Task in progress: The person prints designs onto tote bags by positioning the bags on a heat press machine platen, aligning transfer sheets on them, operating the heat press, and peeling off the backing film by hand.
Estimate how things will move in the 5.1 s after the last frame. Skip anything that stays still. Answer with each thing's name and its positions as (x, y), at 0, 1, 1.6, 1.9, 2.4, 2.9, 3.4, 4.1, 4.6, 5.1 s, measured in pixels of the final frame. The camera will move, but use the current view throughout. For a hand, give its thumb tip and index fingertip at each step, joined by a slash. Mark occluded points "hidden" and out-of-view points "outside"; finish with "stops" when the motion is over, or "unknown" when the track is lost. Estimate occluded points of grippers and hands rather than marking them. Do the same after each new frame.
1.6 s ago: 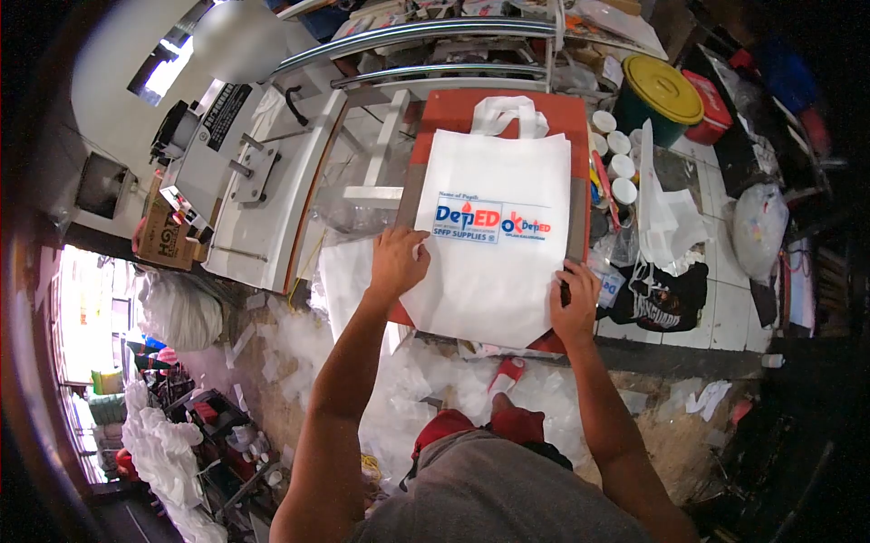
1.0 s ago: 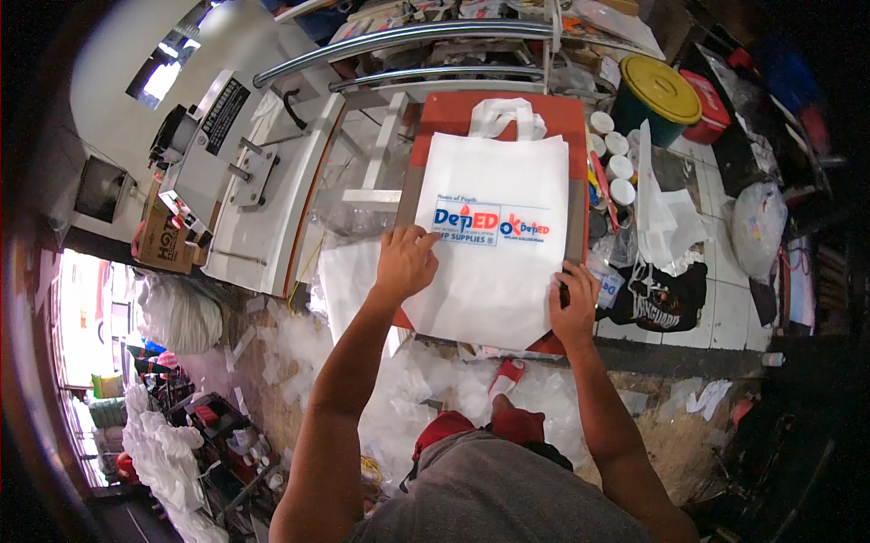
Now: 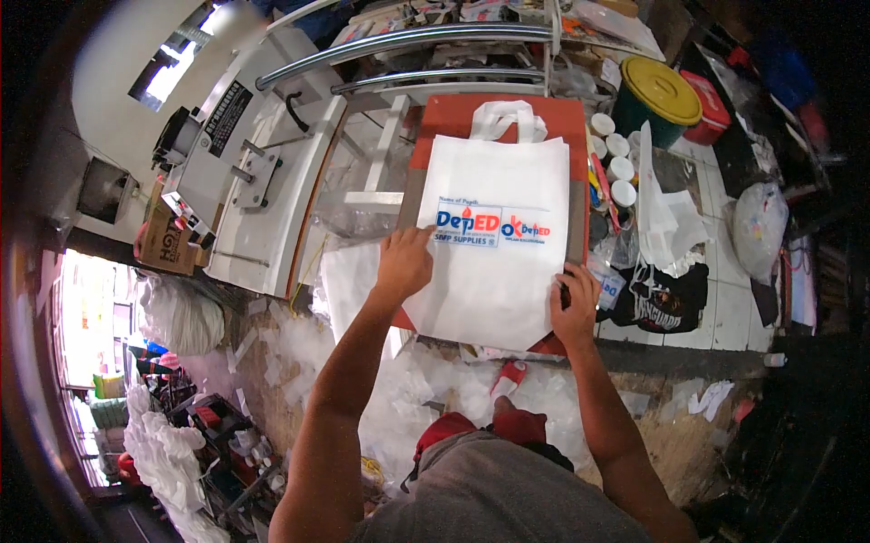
white tote bag with DepED print: (492, 238) (480, 258) (383, 485) outside outside outside outside outside hidden hidden
white tote bag: (351, 286) (351, 286) (351, 286) (351, 286) (351, 286) (351, 286) (351, 286) (351, 286) (371, 302) (372, 300)
left hand: (425, 250)/(432, 226) (415, 285)/(419, 274) (382, 529)/(377, 521) outside unknown
right hand: (557, 287)/(561, 275) (557, 334)/(574, 314) (415, 468)/(406, 438) outside/(356, 540) outside outside outside (490, 386)/(501, 383) (384, 328)/(404, 321) (388, 317)/(398, 317)

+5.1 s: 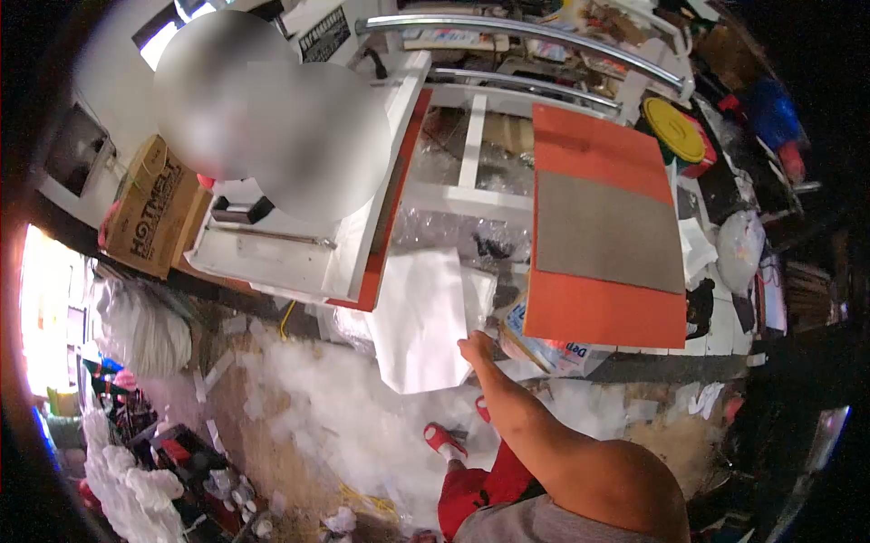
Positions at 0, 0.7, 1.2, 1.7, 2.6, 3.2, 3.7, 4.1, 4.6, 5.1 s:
white tote bag: (421, 319) (431, 373) (508, 487) (595, 432) (612, 225) (615, 247) stops
left hand: (431, 516)/(424, 521) (367, 467)/(373, 460) (413, 462)/(410, 423) (498, 470)/(495, 435) (563, 239)/(561, 228) (569, 287)/(558, 268) (565, 287)/(556, 271) (559, 299)/(554, 285) (451, 469)/(446, 466) (483, 427)/(479, 423)
right hand: (459, 337)/(468, 337) (471, 381)/(469, 363) (587, 463)/(591, 421) (738, 369)/(737, 349) (672, 270)/(671, 259) (673, 297)/(675, 292) (677, 297)/(678, 293) (695, 307)/(694, 307) (595, 334)/(600, 327) (593, 342)/(594, 340)

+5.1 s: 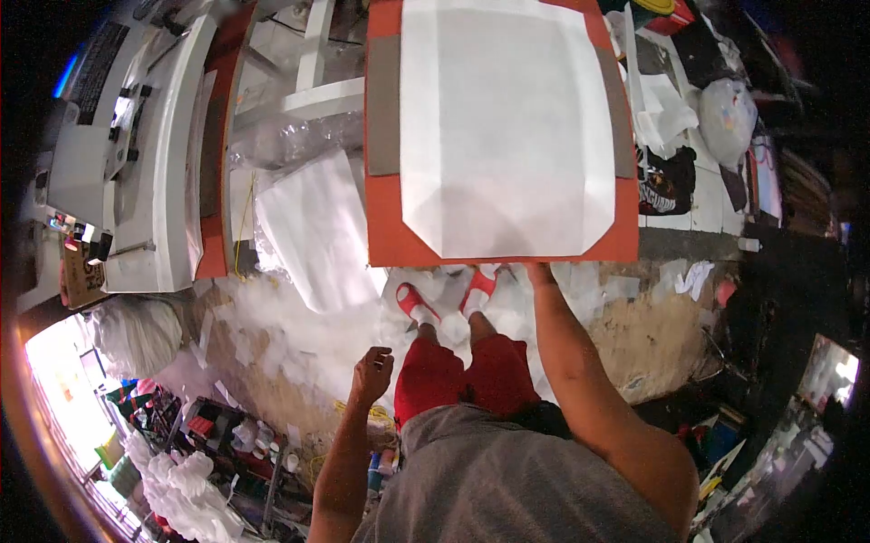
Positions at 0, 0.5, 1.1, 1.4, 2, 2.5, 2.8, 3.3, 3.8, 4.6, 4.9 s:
DepED logo transfer sheet: hidden (522, 268) (520, 113) (522, 103) (524, 175) (510, 104) stops
white sliding heat press head: (125, 147) (125, 147) (125, 147) (125, 147) (125, 147) (125, 147) (125, 147) (125, 147) (125, 147) (125, 147) (154, 125)
left hand: (390, 355)/(387, 348) (494, 342)/(494, 316) (446, 113)/(438, 102) (443, 96)/(436, 85) (459, 178)/(438, 150) (431, 101)/(412, 82) (445, 156)/(436, 120) (445, 157)/(436, 114) (444, 155)/(431, 117) (155, 170)/(134, 162) unknown
right hand: (527, 230)/(530, 226) (563, 294)/(560, 287) (654, 218)/(666, 192) (610, 173)/(622, 142) (617, 155)/(617, 151) (583, 155)/(593, 122) (577, 157)/(587, 124) (581, 156)/(593, 120) (580, 156)/(593, 120) (622, 349)/(622, 359) unknown

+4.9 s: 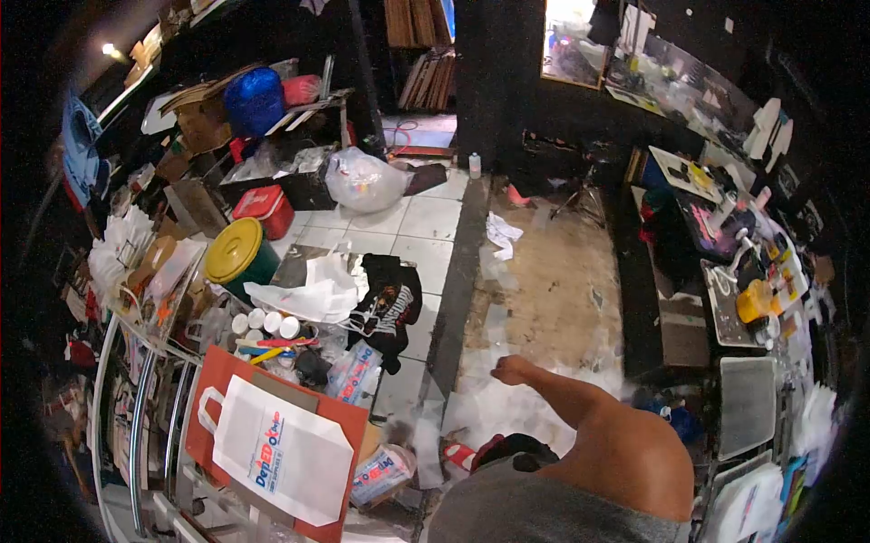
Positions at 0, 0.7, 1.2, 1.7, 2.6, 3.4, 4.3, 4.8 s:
white sliding heat press head: outside outside (234, 515) (234, 458) (250, 425) stops

